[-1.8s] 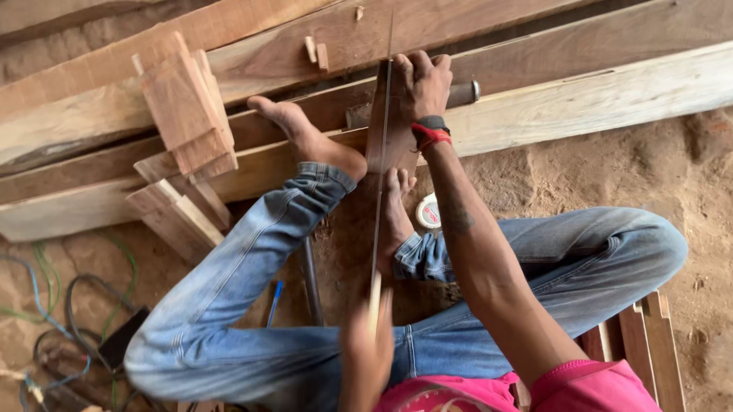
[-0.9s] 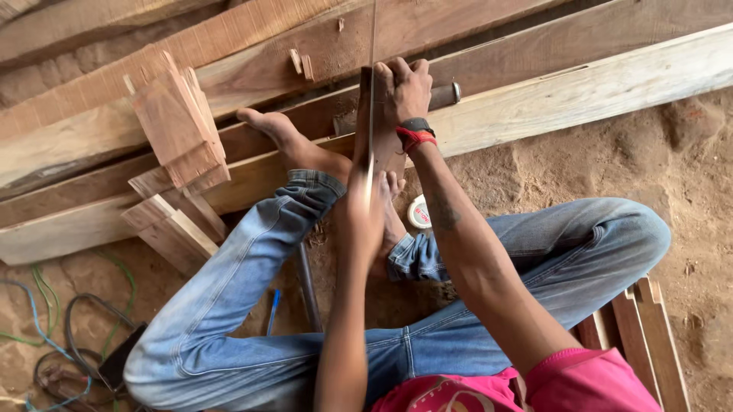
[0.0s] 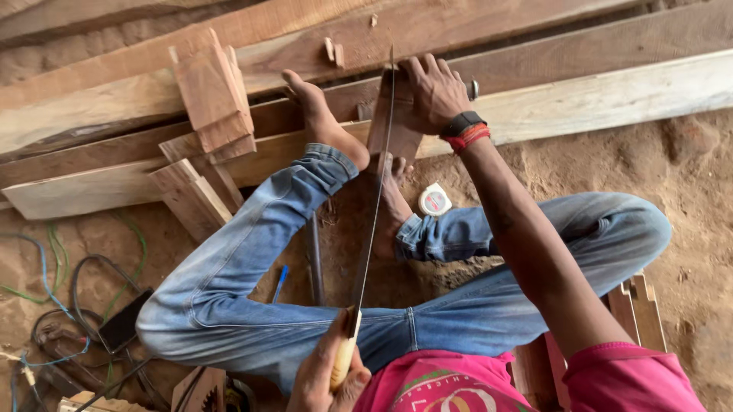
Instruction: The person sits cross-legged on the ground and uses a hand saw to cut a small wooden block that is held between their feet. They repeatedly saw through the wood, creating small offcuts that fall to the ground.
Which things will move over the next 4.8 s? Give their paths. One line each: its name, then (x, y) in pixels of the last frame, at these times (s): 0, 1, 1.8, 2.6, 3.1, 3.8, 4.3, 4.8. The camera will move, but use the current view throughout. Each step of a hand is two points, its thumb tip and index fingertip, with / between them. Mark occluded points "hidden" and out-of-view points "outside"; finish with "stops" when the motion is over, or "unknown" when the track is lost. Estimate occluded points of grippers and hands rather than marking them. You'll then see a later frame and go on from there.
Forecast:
hand saw with pale handle: (373, 223) (381, 234) (380, 165) (379, 211) (390, 176) (372, 172) (360, 212) (383, 116)
short dark wooden block: (396, 118) (399, 124) (400, 123) (404, 127) (405, 128) (390, 131) (382, 148) (387, 139)
left hand: (368, 368)/(343, 313) (371, 388)/(352, 341) (376, 275)/(365, 254) (368, 321)/(357, 311) (381, 281)/(371, 258) (374, 269)/(358, 251) (348, 325)/(328, 289) (385, 186)/(372, 157)
right hand: (404, 108)/(407, 63) (412, 86)/(413, 76) (406, 117)/(411, 85) (423, 102)/(419, 79) (420, 101)/(422, 74) (401, 103)/(399, 87) (381, 150)/(387, 118) (392, 131)/(394, 107)

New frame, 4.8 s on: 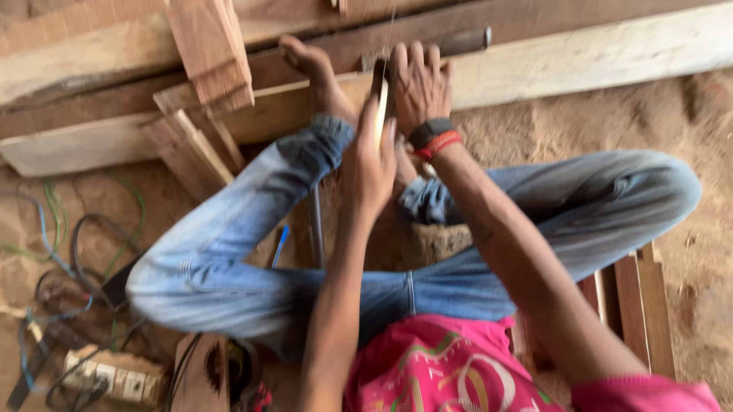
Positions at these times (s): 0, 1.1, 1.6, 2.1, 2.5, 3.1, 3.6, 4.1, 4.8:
hand saw with pale handle: (388, 57) (392, 63) (319, 87) (383, 101) (358, 97) (352, 104) (383, 117) (389, 104) (379, 133)
short dark wooden block: (392, 94) (395, 87) (408, 82) (387, 85) (375, 103) (371, 96) (369, 98) stops
left hand: (389, 136)/(376, 105) (392, 127)/(379, 95) (353, 193)/(318, 171) (377, 206)/(357, 176) (365, 204)/(339, 174) (362, 208)/(334, 178) (394, 219)/(369, 186) (396, 197)/(372, 164) (393, 229)/(378, 214)
right hand: (397, 86)/(399, 58) (404, 79)/(410, 50) (449, 37)/(432, 44) (436, 52)/(417, 61) (411, 75)/(409, 83) (414, 70)/(406, 73) (413, 74)/(407, 78) (409, 72)/(407, 78) (406, 72)/(405, 83)

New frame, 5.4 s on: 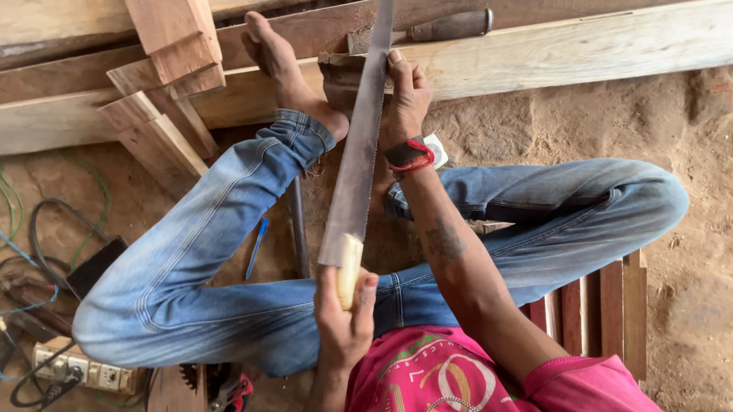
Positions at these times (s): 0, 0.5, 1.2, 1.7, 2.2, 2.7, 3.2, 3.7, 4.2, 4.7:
hand saw with pale handle: (361, 154) (371, 124) (378, 102) (366, 161) (359, 183) (366, 163) (378, 99) (360, 121) (381, 93) (357, 121)
short dark wooden block: (349, 82) (352, 83) (349, 74) (349, 71) (351, 71) (355, 67) (354, 75) (339, 87) (360, 66) (344, 70)
left hand: (374, 268)/(361, 267) (383, 235)/(362, 222) (390, 211)/(374, 192) (374, 271)/(360, 251) (364, 306)/(345, 281) (370, 273)/(358, 261) (387, 185)/(374, 171) (387, 250)/(363, 211) (390, 185)/(364, 148) (366, 230)/(352, 213)
right hand: (403, 54)/(397, 66) (417, 31)/(405, 62) (424, 31)/(403, 61) (430, 31)/(405, 49) (432, 29)/(404, 61) (438, 31)/(410, 68) (429, 41)/(410, 56) (421, 30)/(399, 68) (440, 22)/(427, 39) (442, 27)/(410, 55)

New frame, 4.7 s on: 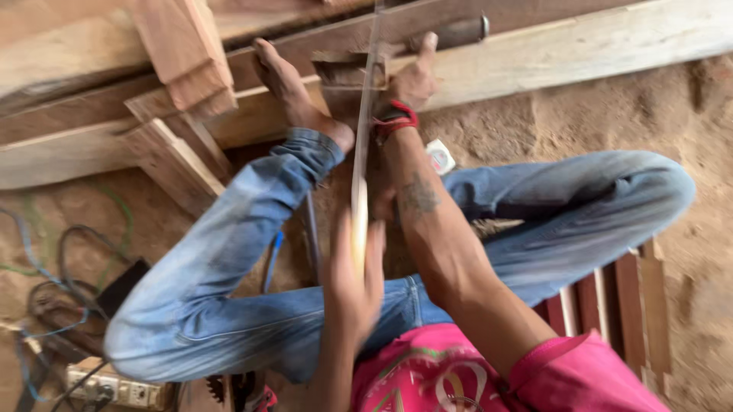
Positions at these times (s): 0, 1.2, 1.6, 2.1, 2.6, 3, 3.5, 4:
hand saw with pale handle: (364, 132) (365, 172) (376, 45) (380, 46) (368, 126) (365, 170) (362, 136) (372, 48)
left hand: (379, 236)/(365, 220) (376, 272)/(362, 255) (394, 121)/(376, 93) (395, 121)/(377, 87) (388, 196)/(372, 173) (374, 289)/(356, 267) (379, 233)/(364, 208) (384, 137)/(368, 111)
right hand: (440, 35)/(411, 65) (440, 32)/(407, 68) (437, 26)/(408, 47) (430, 27)/(423, 34) (421, 25)/(393, 56) (435, 29)/(400, 55) (435, 29)/(404, 52) (434, 33)/(406, 71)

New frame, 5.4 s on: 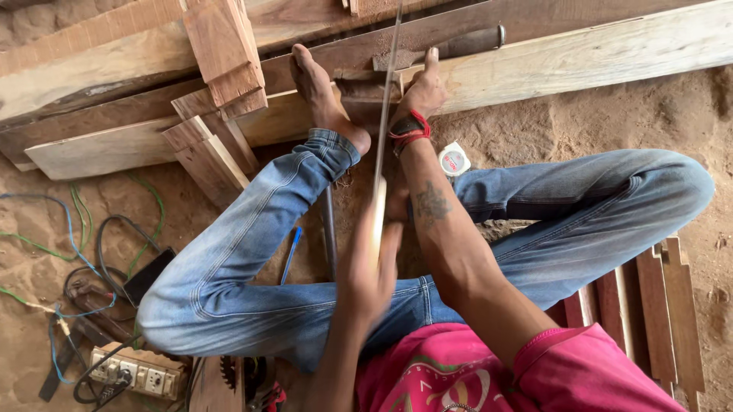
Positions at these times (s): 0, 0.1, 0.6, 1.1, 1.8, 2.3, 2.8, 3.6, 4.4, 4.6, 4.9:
hand saw with pale handle: (384, 126) (391, 77) (377, 139) (376, 184) (393, 92) (382, 162) (374, 193) (400, 46) (386, 156) (385, 163) (391, 109)
left hand: (395, 234)/(373, 199) (403, 157)/(379, 122) (393, 218)/(374, 184) (384, 296)/(360, 268) (400, 179)/(383, 149) (392, 251)/(376, 225) (384, 296)/(364, 275) (404, 133)/(389, 102) (393, 254)/(382, 235) (389, 267)/(374, 244) (399, 186)/(383, 158)
right hand: (441, 48)/(419, 78) (441, 47)/(418, 72) (446, 49)/(417, 78) (445, 46)/(421, 79) (442, 44)/(418, 68) (447, 41)/(421, 66) (447, 44)/(420, 72) (442, 50)/(423, 69) (450, 55)/(420, 75) (448, 51)/(422, 70) (451, 51)/(435, 60)

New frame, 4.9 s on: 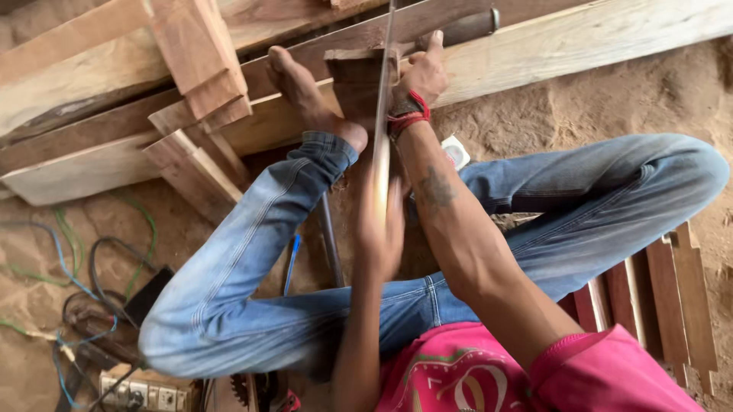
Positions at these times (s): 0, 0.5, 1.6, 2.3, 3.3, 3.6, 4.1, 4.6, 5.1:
hand saw with pale handle: (383, 109) (386, 69) (381, 145) (228, 101) (334, 80) (334, 46) (336, 46) (333, 3) outside
short dark wooden block: (360, 85) (358, 87) (362, 76) (383, 67) outside (407, 1) (403, 6) stops
left hand: (397, 190)/(377, 161) (397, 155)/(378, 125) (392, 271)/(371, 254) (312, 214)/(281, 217) (357, 215)/(329, 194) (359, 186)/(329, 161) (365, 159)/(337, 134) (358, 88)/(333, 65) (359, 56)/(332, 29)
right hand: (440, 35)/(424, 45) (443, 31)/(416, 50) (434, 28)/(406, 47) (393, 66)/(410, 32) (374, 10)/outside (363, 6)/outside (377, 2)/outside (376, 4)/outside outside

